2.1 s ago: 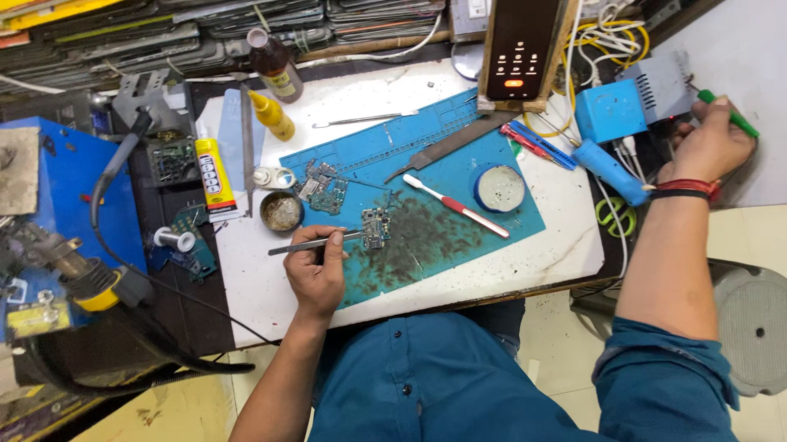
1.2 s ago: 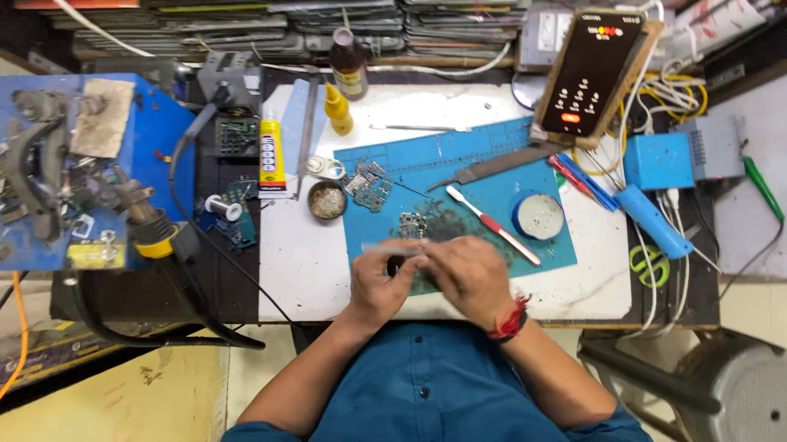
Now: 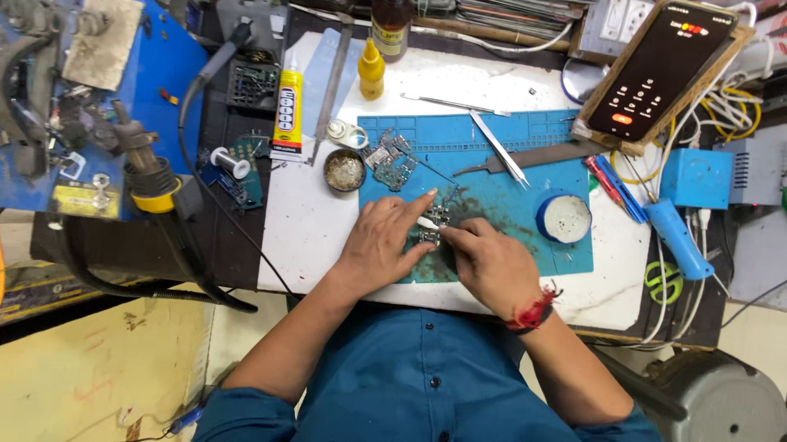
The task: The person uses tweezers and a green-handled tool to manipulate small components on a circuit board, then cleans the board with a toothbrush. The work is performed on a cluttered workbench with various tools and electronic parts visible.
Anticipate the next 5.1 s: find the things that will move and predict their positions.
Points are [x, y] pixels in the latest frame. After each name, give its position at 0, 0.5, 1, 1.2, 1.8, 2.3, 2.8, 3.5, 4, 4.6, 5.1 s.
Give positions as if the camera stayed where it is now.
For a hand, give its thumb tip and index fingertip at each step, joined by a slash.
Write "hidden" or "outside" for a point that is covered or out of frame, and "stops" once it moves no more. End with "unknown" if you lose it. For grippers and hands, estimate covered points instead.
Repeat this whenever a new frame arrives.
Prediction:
small circuit board: [432, 223] [434, 224] [436, 222] [435, 221] [436, 222] [433, 222] [437, 228] [437, 231] [435, 225] [428, 243] [409, 243]
red and white toothbrush: [438, 228] [449, 238] [437, 233] [436, 233] [437, 233] [486, 230] [453, 224] [454, 235] [461, 231] [457, 229] [475, 239]
left hand: [432, 249]/[433, 189] [431, 248]/[435, 194] [431, 246]/[437, 196] [431, 247]/[437, 197] [429, 249]/[437, 198] [439, 246]/[429, 207] [430, 246]/[426, 217] [434, 247]/[432, 217] [430, 246]/[429, 215] [439, 263]/[427, 222] [418, 263]/[411, 224]
right hand: [461, 252]/[448, 236] [460, 248]/[446, 235] [459, 252]/[446, 241] [457, 251]/[444, 237] [454, 247]/[445, 236] [496, 244]/[497, 230] [470, 246]/[461, 233] [467, 242]/[459, 233] [474, 248]/[465, 238] [480, 243]/[468, 234] [494, 252]/[487, 242]

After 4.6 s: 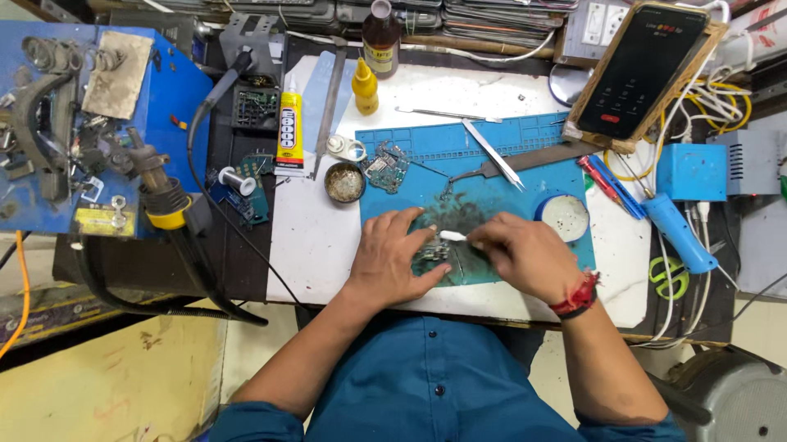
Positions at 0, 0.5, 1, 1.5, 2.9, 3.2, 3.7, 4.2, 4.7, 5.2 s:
metal tweezers: [492, 153] [492, 153] [492, 153] [423, 224] [390, 222] stops
small circuit board: [433, 250] [415, 252] [441, 241] [433, 241] [438, 234] stops
red and white toothbrush: [462, 237] [480, 247] [526, 196] [470, 236] [459, 246] [459, 245] [459, 244] [448, 245] [452, 242] [461, 241]
left hand: [445, 271]/[432, 230] [424, 271]/[416, 233] [444, 261]/[435, 225] [426, 250]/[427, 218] [412, 225]/[412, 220] stops
right hand: [484, 250]/[473, 241] [498, 258]/[491, 249] [501, 205]/[521, 185] [451, 245]/[452, 232] [471, 254]/[468, 249] [471, 255]/[469, 248] [470, 255]/[466, 248] [465, 254]/[464, 250] [471, 249]/[471, 245] [467, 252]/[461, 245]

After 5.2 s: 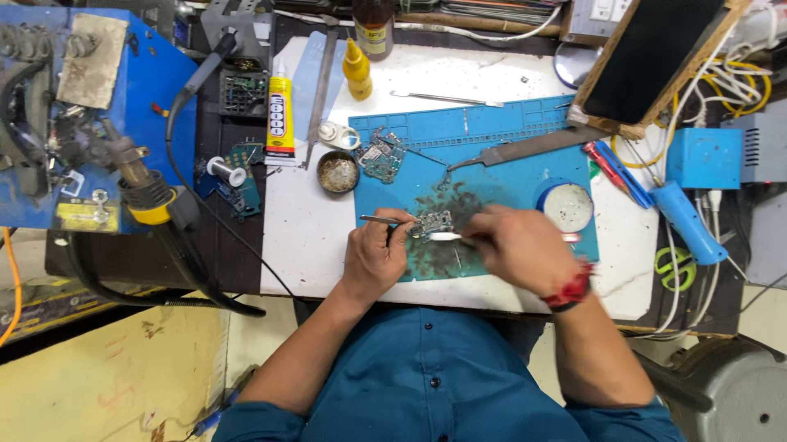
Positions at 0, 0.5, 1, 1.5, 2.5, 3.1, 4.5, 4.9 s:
metal tweezers: [385, 220] [386, 220] [385, 220] [384, 221] [385, 218] [384, 216] [368, 213] [351, 213]
small circuit board: [433, 225] [432, 222] [432, 219] [428, 219] [426, 218] [426, 216] [418, 218] [413, 214]
red and white toothbrush: [455, 236] [439, 237] [457, 233] [454, 238] [461, 230] [461, 229] [454, 217] [439, 218]
left hand: [409, 222]/[404, 217] [409, 224]/[405, 216] [408, 223]/[404, 217] [407, 223]/[404, 217] [407, 221]/[404, 215] [405, 220]/[403, 214] [397, 217]/[397, 211] [378, 213]/[373, 203]
right hand: [462, 247]/[455, 239] [468, 243]/[459, 237] [470, 240]/[465, 232] [465, 247]/[460, 239] [467, 239]/[464, 232] [467, 237]/[463, 231] [460, 224]/[465, 217] [431, 231]/[440, 209]

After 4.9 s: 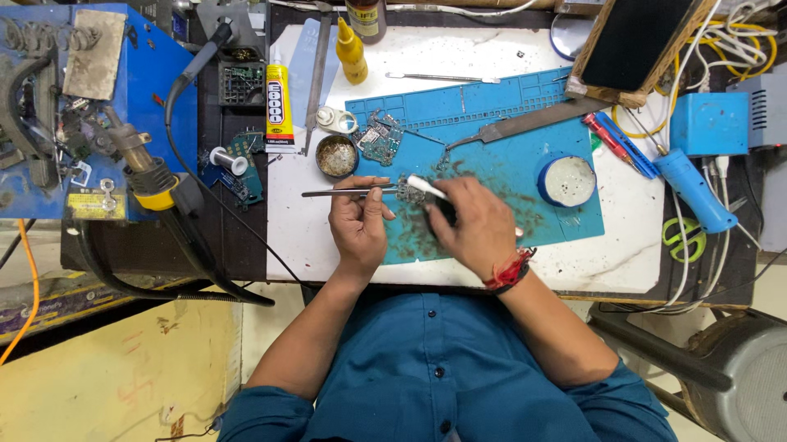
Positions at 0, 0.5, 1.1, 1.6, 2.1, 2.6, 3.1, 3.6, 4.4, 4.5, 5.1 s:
metal tweezers: [350, 192] [353, 193] [358, 194] [369, 192] [369, 194] [370, 193] [368, 194] [368, 193] [370, 197] stops
red and white toothbrush: [437, 193] [442, 177] [457, 207] [429, 206] [424, 204] [433, 210] [414, 201] [435, 212] [445, 200] [428, 187] [422, 189]
left hand: [377, 190]/[372, 181] [380, 190]/[376, 183] [383, 191]/[378, 186] [392, 191]/[392, 188] [393, 191]/[391, 189] [393, 190]/[393, 188] [394, 193]/[393, 191] [393, 188]/[390, 186] [396, 195]/[395, 192] stops
right hand: [430, 206]/[438, 184] [440, 190]/[443, 166] [462, 217]/[459, 204] [448, 222]/[438, 209] [444, 221]/[431, 205] [441, 223]/[430, 210] [441, 223]/[429, 206] [446, 221]/[435, 212] [458, 211]/[452, 203] [448, 209]/[435, 190] [441, 212]/[429, 192]

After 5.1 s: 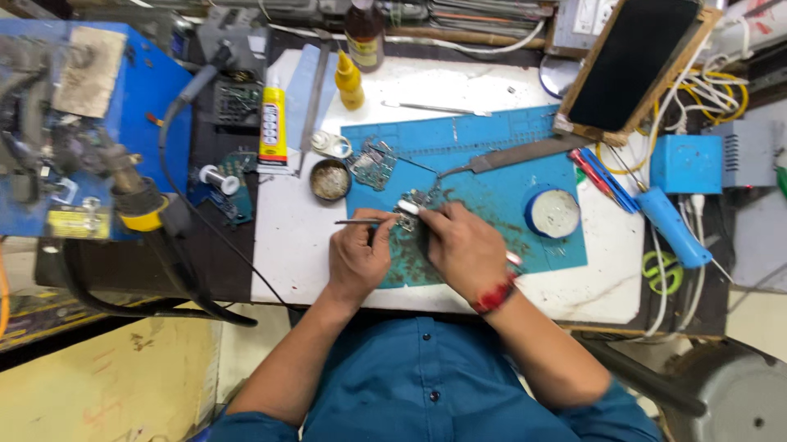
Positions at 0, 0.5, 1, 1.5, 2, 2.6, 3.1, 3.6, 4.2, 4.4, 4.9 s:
metal tweezers: [365, 221] [363, 219] [397, 257] [472, 274] [505, 263] [484, 241] [476, 238] stops
red and white toothbrush: [417, 211] [444, 224] [526, 157] stops
left hand: [390, 219]/[389, 217] [386, 215]/[384, 213] [425, 258]/[412, 247] [432, 280]/[431, 265] [426, 270]/[426, 258] [425, 235]/[411, 198] stops
right hand: [436, 235]/[424, 215] [457, 237]/[449, 224] [418, 273]/[422, 245] [445, 273]/[450, 253] [471, 266]/[477, 252] [463, 240]/[469, 224] [452, 232]/[456, 219] stops

